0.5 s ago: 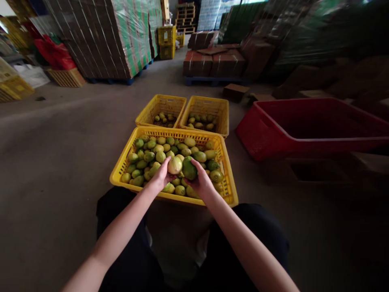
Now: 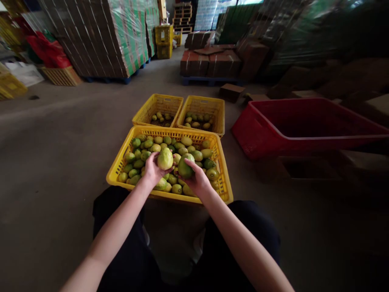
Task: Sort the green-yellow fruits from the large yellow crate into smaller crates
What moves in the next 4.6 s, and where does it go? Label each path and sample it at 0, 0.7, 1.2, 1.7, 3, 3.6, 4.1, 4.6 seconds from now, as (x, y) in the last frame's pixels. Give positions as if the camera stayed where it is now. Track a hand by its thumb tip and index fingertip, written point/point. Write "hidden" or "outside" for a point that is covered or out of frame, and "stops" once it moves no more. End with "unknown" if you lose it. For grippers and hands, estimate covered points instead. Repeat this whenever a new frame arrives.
yellow-green fruit: (165, 159) (162, 160) (167, 169) (156, 169) hidden hidden hidden hidden
dark green fruit: (186, 165) (191, 164) (190, 166) (190, 173) (209, 193) stops
large green fruit with a pale patch: hidden hidden hidden hidden hidden hidden (164, 164) (127, 150)
left hand: (159, 152)/(170, 150) (159, 153)/(166, 151) (168, 154)/(171, 155) (163, 163)/(159, 166) (158, 172)/(156, 170) (159, 165)/(157, 164) (160, 153)/(169, 154) (118, 151)/(125, 141)
right hand: (182, 159)/(182, 159) (194, 150)/(185, 154) (194, 154)/(189, 158) (191, 162)/(186, 166) (194, 161)/(195, 153) (188, 158)/(194, 152) (165, 160)/(171, 149) unknown

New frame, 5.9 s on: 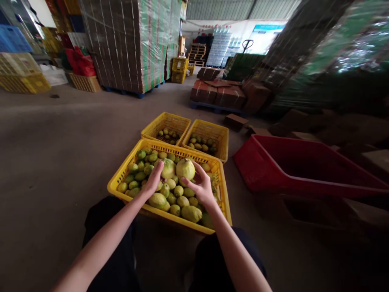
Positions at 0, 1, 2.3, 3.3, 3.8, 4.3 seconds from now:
large green fruit with a pale patch: (167, 169) (167, 170) (174, 170) (174, 173) (175, 175) (179, 179)
large yellow-green fruit: (185, 170) (183, 179) (192, 175) (189, 182) (191, 180) hidden
left hand: (162, 162)/(164, 160) (163, 164)/(165, 162) (176, 170)/(172, 173) unknown
right hand: (180, 179)/(185, 162) (179, 182)/(182, 169) (186, 177)/(192, 165) (193, 167)/(183, 174) (192, 170)/(189, 173) (185, 171)/(177, 171)

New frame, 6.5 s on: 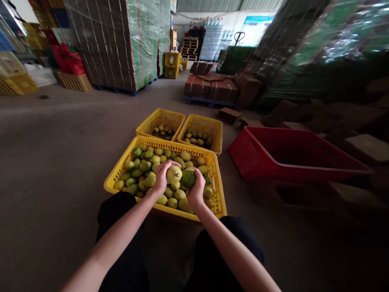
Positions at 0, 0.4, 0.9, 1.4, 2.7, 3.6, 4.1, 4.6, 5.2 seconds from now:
large green fruit with a pale patch: (188, 178) (185, 177) (189, 172) (185, 171) (191, 175) (193, 178) (189, 167) (183, 167) hidden
large yellow-green fruit: (174, 174) (167, 172) (171, 168) (166, 167) (165, 169) (166, 172) (166, 160) (168, 168) (170, 177)
left hand: (170, 163)/(178, 170) (163, 159)/(167, 161) (167, 160)/(172, 161) (163, 158)/(168, 157) (162, 156)/(166, 155) (164, 160)/(168, 160) (160, 157)/(165, 152) (163, 159)/(169, 153) (163, 156)/(169, 157)
right hand: (196, 169)/(188, 171) (192, 165)/(187, 169) (191, 161)/(187, 168) (188, 161)/(184, 162) (196, 162)/(185, 165) (198, 163)/(186, 168) (195, 160)/(190, 160) (185, 162)/(185, 157) (160, 182)/(169, 168)

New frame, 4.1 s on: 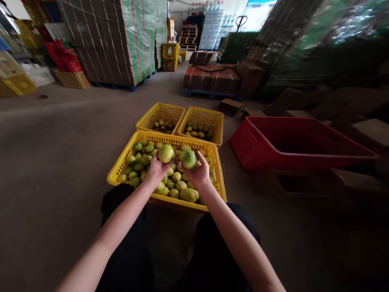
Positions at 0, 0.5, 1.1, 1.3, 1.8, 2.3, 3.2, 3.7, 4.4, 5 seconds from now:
large yellow-green fruit: (166, 153) (168, 161) (171, 170) (183, 163) (180, 166) (182, 164) (200, 151) (192, 153) (189, 154) (217, 156)
pale yellow-green fruit: hidden hidden (171, 156) (161, 153) (164, 160) (168, 160) (163, 149) (171, 150) (172, 151) (168, 159)
left hand: (160, 151)/(165, 145) (163, 153)/(168, 147) (163, 149)/(169, 150) (154, 144)/(159, 146) (160, 149)/(165, 153) (165, 149)/(168, 149) (157, 144)/(161, 135) (164, 143)/(167, 136) (165, 146)/(168, 138) (166, 151)/(170, 150)
right hand: (194, 152)/(189, 153) (184, 155)/(184, 150) (161, 174)/(169, 160) (172, 167)/(183, 155) (169, 174)/(178, 158) (182, 158)/(184, 154) (207, 144)/(204, 139) (201, 145)/(199, 143) (198, 146)/(196, 144) (224, 153)/(222, 147)

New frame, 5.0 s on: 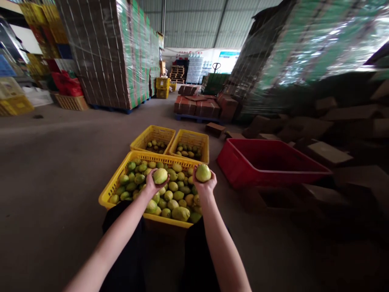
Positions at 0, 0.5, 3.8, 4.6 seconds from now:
pale yellow-green fruit: (160, 176) (155, 202) hidden hidden
left hand: (159, 169)/(162, 168) (163, 177)/(164, 180) unknown

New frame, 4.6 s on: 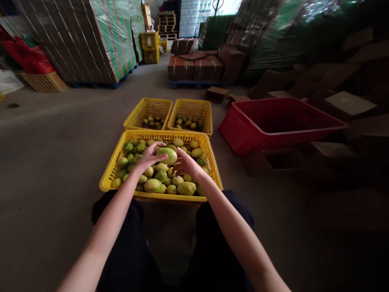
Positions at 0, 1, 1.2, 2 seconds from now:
large oblong green-yellow fruit: (167, 156) (208, 157) (211, 157) (191, 157)
left hand: (169, 155)/(165, 146) (170, 182)/(176, 173) (174, 179)/(178, 172) (153, 141)/(166, 151)
right hand: (175, 148)/(170, 156) (204, 152)/(204, 150) (206, 152)/(206, 150) (186, 148)/(187, 149)

